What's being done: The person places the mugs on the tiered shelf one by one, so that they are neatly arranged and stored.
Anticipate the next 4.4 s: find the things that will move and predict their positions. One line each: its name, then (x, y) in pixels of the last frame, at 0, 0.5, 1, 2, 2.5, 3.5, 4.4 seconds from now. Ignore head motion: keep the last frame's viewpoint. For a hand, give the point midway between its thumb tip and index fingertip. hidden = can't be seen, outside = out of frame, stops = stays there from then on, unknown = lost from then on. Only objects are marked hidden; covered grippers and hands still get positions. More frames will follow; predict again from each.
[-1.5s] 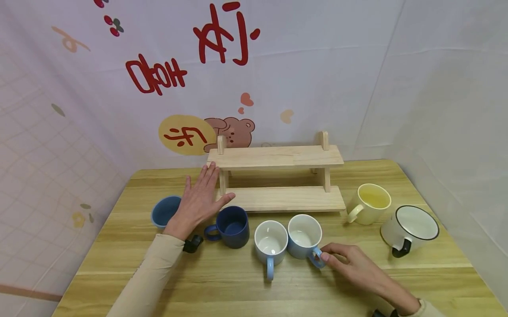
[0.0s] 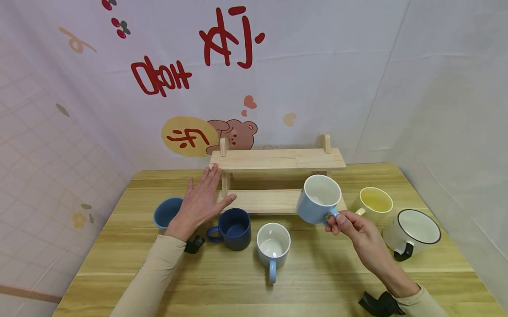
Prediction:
light blue mug with white inside: (319, 199) (323, 177) (326, 161) (324, 148) (322, 146) (318, 144) (318, 144)
right hand: (336, 223) (337, 202) (336, 182) (329, 161) (325, 157) (321, 154) (326, 196)

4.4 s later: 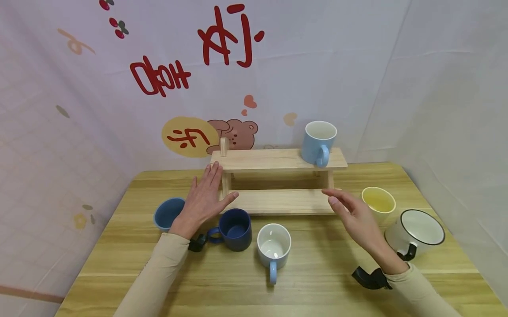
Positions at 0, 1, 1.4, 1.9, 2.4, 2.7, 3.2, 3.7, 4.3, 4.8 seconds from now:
light blue mug with white inside: (274, 246) (274, 246) (274, 246) (273, 246) (280, 241) (281, 236) (288, 206) (292, 182) (291, 165) (293, 154)
right hand: (328, 196) (290, 273) (278, 279) (271, 285) (294, 269) (297, 258) (298, 229) (296, 203) (293, 181) (292, 170)

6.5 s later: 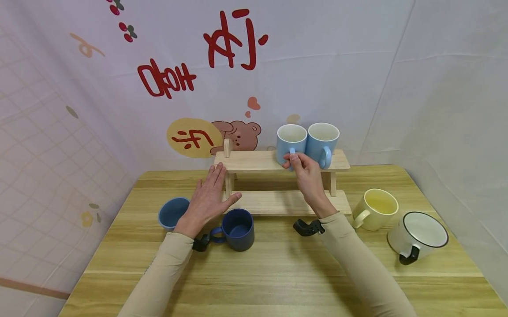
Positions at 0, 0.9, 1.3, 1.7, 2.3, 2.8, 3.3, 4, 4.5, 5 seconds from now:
dark navy mug: (238, 230) (238, 230) (238, 230) (238, 230) (238, 230) (238, 230) (242, 231) (246, 216) (253, 191) (255, 168)
right hand: (288, 156) (290, 159) (299, 169) (302, 193) (300, 218) stops

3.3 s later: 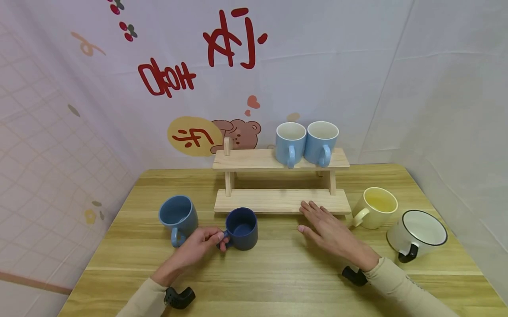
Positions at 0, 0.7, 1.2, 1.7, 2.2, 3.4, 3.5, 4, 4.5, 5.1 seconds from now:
dark navy mug: (242, 229) (246, 214) (252, 189) (254, 166) (255, 153) (254, 144) stops
left hand: (224, 242) (229, 230) (238, 205) (245, 182) (250, 168) (253, 152) (253, 152) (256, 153) (250, 169) (229, 200)

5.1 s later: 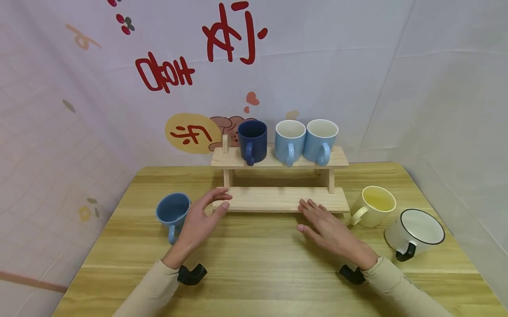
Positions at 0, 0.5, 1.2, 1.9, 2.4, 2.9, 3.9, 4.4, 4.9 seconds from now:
teal blue mug: (175, 214) (175, 214) (175, 214) (175, 214) (177, 214) (178, 210) (207, 198) (221, 194) (231, 190)
left hand: (228, 198) (192, 212) (147, 223) (173, 231) (174, 235) (175, 232) (203, 222) (218, 217) (230, 212)

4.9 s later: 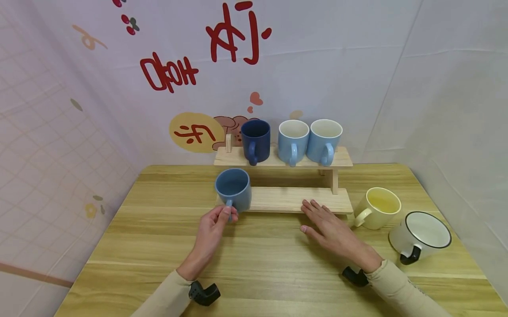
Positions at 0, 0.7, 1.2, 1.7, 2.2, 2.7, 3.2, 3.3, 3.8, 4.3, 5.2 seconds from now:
left hand: (232, 211) (242, 205) (244, 202) (236, 207) (222, 203) (225, 203) unknown

